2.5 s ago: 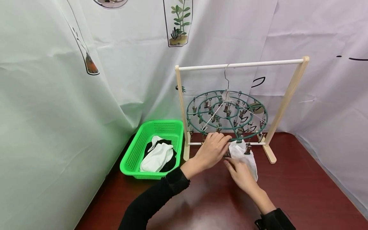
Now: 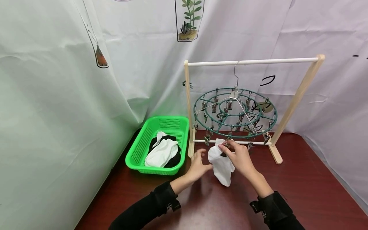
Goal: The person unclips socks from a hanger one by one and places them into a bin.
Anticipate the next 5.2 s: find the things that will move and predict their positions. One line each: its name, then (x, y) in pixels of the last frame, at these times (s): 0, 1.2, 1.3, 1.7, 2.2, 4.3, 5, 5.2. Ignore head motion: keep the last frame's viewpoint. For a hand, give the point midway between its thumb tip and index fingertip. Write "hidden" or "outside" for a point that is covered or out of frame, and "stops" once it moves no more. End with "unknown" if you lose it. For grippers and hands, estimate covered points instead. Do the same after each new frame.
white sock: (220, 165) (208, 159) (208, 159) (208, 159) (200, 164) hidden (166, 153) (167, 152)
left hand: (211, 159) (210, 157) (210, 157) (212, 158) (202, 162) unknown
right hand: (223, 148) (227, 150) (226, 149) (226, 151) (231, 152) (231, 151) (239, 140) (236, 135)

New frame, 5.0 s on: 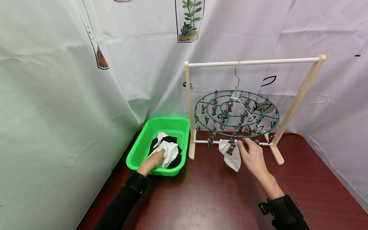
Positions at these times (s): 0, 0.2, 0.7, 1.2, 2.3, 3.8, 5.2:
white sock: (231, 157) (231, 157) (231, 157) (231, 157) (220, 154) (203, 170) hidden
left hand: (164, 157) (165, 157) (163, 156) (206, 154) (225, 156) (205, 168) unknown
right hand: (240, 141) (237, 136) (232, 137) (231, 139) (236, 137) (244, 144) unknown

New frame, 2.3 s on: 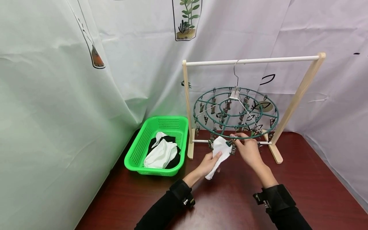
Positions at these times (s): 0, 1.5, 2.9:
white sock: (219, 154) (202, 170) hidden
left hand: (224, 156) (204, 167) unknown
right hand: (235, 137) (243, 143) unknown

